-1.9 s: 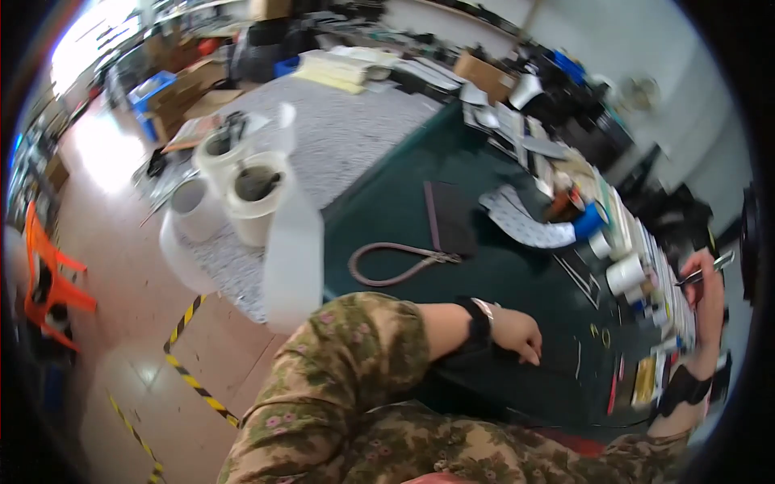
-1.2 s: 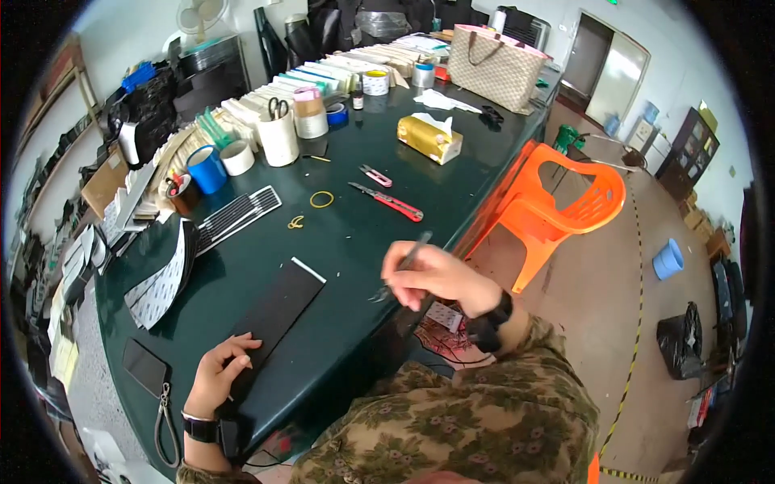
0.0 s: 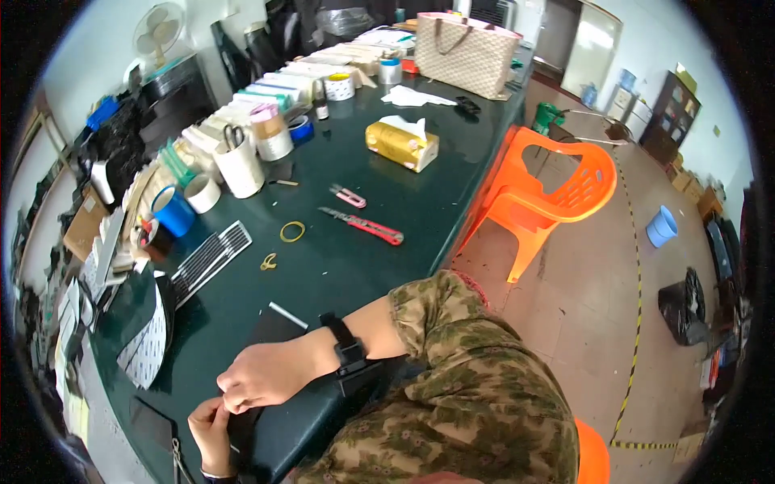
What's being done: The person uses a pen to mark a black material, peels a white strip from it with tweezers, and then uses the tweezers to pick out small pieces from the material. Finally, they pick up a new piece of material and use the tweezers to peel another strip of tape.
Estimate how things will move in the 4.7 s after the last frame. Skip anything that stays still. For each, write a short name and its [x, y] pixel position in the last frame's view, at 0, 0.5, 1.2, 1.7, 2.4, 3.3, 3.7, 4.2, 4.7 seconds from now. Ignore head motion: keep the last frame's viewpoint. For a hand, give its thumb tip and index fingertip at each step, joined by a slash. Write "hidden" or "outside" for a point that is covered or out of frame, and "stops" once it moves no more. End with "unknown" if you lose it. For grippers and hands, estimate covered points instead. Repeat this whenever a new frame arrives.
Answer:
metal tweezers: [257, 392] [283, 410] [259, 349] [253, 346] [231, 362] [226, 303] [227, 355] [227, 339] [311, 336]
black adhesive sheet with white ends: [257, 381] [252, 367] [252, 380] [249, 390] [257, 385] [270, 369] [262, 377] [264, 370] [280, 357]
left hand: [224, 402]/[227, 403] [243, 401]/[241, 402] [254, 409]/[247, 408] [275, 430]/[259, 426] [278, 445]/[266, 441] [279, 440]/[266, 427] [277, 442]/[262, 441] [283, 438]/[268, 436] [269, 432]/[255, 430]
right hand: [245, 410]/[244, 405] [266, 421]/[256, 409] [256, 368]/[247, 359] [262, 365]/[258, 361] [237, 380]/[235, 374] [225, 322]/[227, 315] [229, 373]/[225, 364] [230, 356]/[230, 354] [327, 354]/[305, 350]

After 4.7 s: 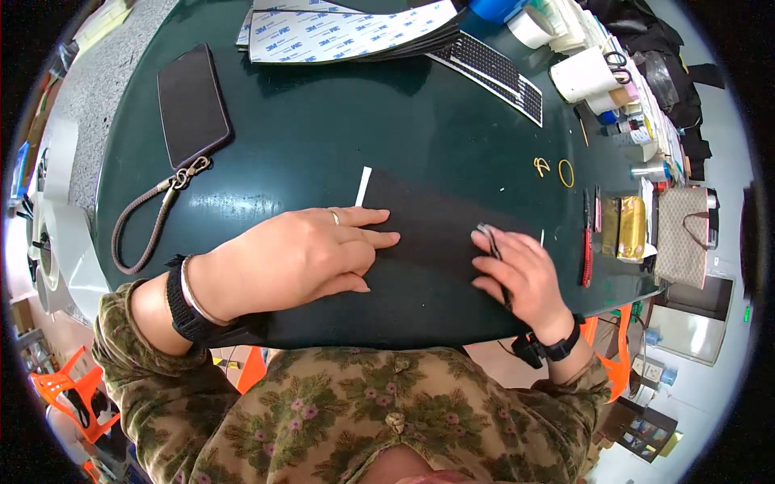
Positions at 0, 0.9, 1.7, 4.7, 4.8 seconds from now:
metal tweezers: [496, 258] [430, 154] [433, 170] [430, 180] [429, 186]
black adhesive sheet with white ends: [448, 230] [453, 213] stops
left hand: [360, 289]/[346, 270] [335, 252]/[342, 227] [336, 251]/[342, 223] unknown
right hand: [479, 278]/[482, 260] [403, 185]/[404, 172] [403, 186]/[408, 172] [395, 194]/[405, 180] [394, 197]/[403, 183]

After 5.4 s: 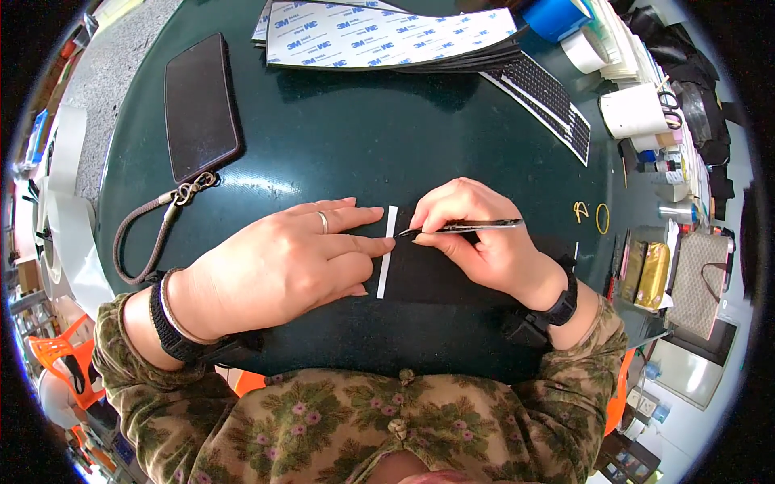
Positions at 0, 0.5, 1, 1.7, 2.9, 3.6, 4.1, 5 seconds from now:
metal tweezers: [460, 227] [458, 233] [460, 233] [463, 211] [453, 253] [459, 218] [458, 222] [453, 253]
right hand: [421, 233]/[431, 223] [419, 244]/[430, 231] [419, 245]/[431, 232] [423, 242]/[436, 223] [417, 255]/[424, 244] [420, 253]/[430, 236] [420, 259]/[429, 240] [417, 266]/[424, 251]

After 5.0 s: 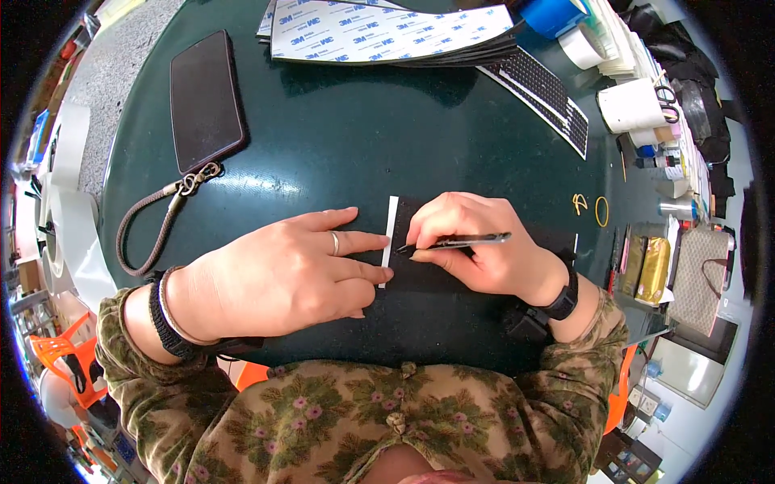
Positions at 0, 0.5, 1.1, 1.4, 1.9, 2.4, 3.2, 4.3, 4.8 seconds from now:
metal tweezers: [454, 242] [457, 222] [452, 251] [452, 248] [451, 242] [453, 235] [470, 229] [457, 261] [465, 250]

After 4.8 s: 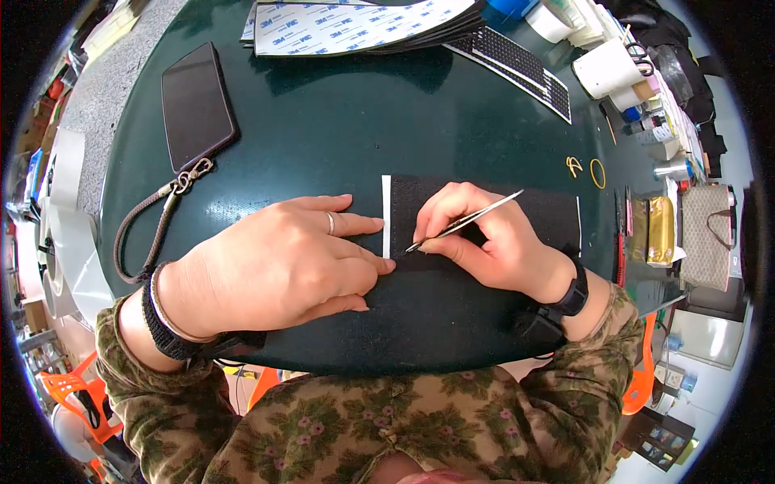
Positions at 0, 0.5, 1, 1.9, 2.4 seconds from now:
metal tweezers: [465, 220] [464, 239] [465, 237] [469, 211] [467, 215]

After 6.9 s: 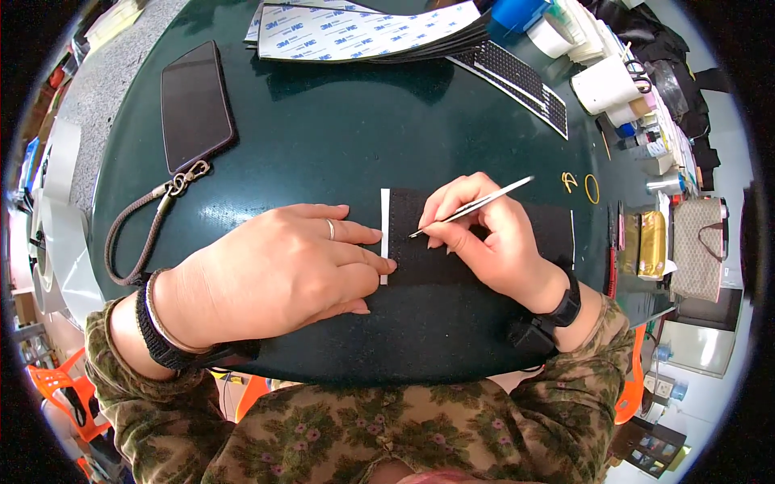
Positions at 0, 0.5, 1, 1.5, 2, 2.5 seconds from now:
metal tweezers: [472, 206] [464, 237] [472, 210] [469, 200] [470, 216] [469, 192]
left hand: [357, 311]/[349, 290] [353, 296]/[345, 276] stops
right hand: [428, 239]/[439, 217] [423, 244]/[432, 233] [429, 225]/[441, 212] [425, 229]/[436, 211] stops

